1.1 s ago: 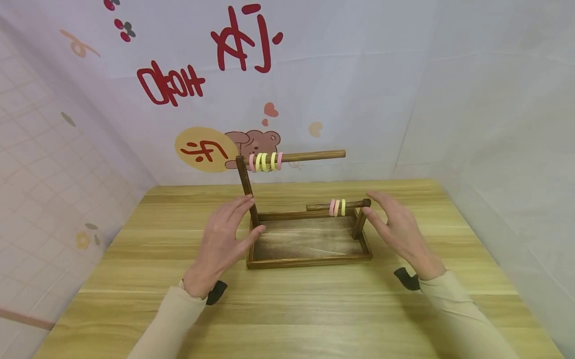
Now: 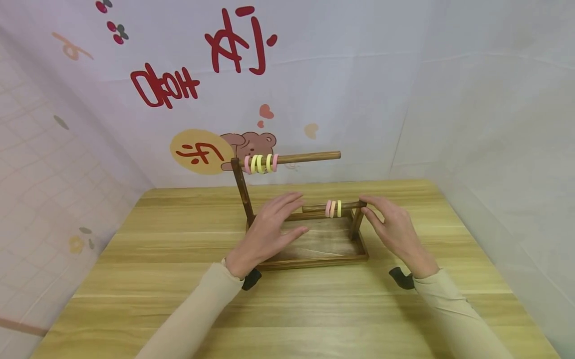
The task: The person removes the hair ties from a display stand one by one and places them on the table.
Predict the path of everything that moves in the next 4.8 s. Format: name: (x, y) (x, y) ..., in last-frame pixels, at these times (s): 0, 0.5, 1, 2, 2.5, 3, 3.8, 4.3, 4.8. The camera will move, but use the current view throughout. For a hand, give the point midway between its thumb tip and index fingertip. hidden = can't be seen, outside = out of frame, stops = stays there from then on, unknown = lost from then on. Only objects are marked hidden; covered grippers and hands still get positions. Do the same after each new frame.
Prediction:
pink hair tie: (328, 208) (328, 208) (328, 208) (327, 209) (322, 209) (318, 209) (310, 209) (301, 210) (291, 217)
left hand: (308, 216) (320, 211) (328, 206) (332, 210) (328, 210) (323, 210) (315, 208) (305, 211) (295, 220)

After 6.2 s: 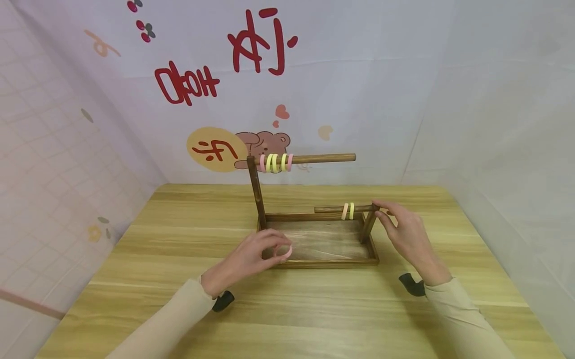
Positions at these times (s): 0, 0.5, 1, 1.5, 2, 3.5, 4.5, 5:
pink hair tie: (284, 250) (277, 263) (271, 273) (268, 282) (269, 287) stops
left hand: (289, 255) (282, 267) (277, 277) (276, 285) (274, 293) (301, 250) (340, 222) (346, 214)

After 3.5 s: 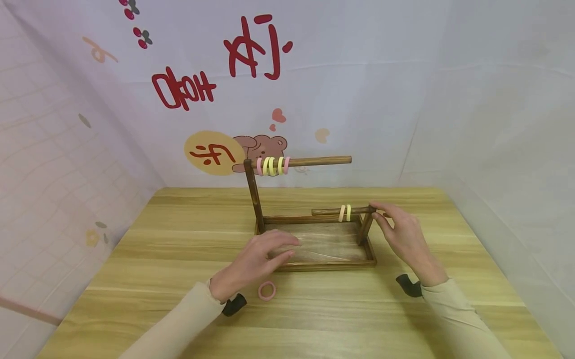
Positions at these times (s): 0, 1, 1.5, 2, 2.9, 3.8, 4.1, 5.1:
pale orange hair tie: (342, 213) (342, 213) (342, 213) (342, 213) (341, 213) (336, 212) (333, 212) (326, 212)
left hand: (298, 252) (336, 224) (343, 216) (346, 214) (346, 214) (341, 213) (338, 213) (330, 213)

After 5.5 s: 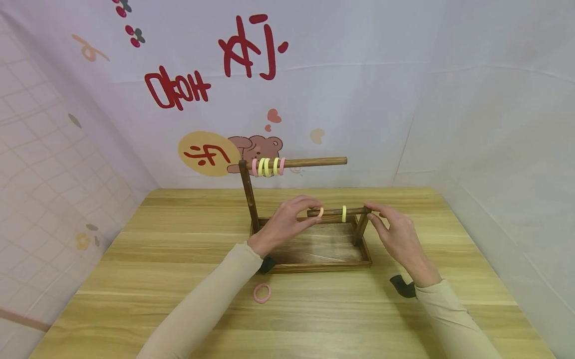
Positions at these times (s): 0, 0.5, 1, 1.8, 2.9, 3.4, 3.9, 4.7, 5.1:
pale orange hair tie: (321, 212) (316, 214) (310, 214) (300, 218) (286, 245) (285, 258) (283, 270) (283, 285) (283, 291)
left hand: (323, 215) (319, 215) (313, 215) (304, 221) (291, 252) (290, 264) (287, 278) (287, 292) (289, 297)

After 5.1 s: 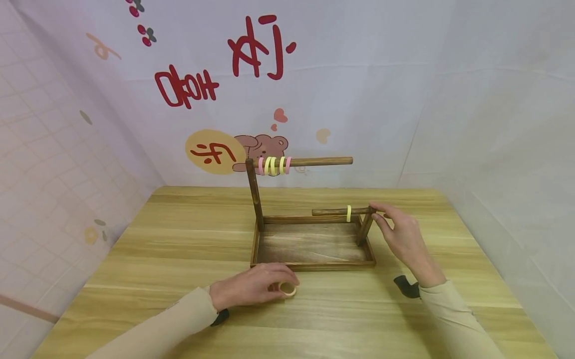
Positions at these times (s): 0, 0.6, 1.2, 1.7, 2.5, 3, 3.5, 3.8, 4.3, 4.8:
left hand: (293, 294) (293, 297) (303, 271) (318, 248) (343, 226) (351, 217) stops

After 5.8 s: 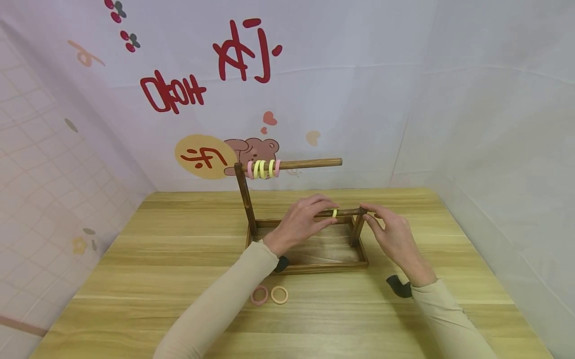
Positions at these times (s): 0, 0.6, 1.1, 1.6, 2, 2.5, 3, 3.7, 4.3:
yellow hair tie: (334, 213) (330, 213) (325, 213) (322, 213) (321, 213) (318, 214) (316, 214) (312, 214) (308, 215)
left hand: (339, 216) (335, 215) (330, 214) (326, 215) (325, 216) (321, 216) (318, 216) (315, 216) (311, 217)

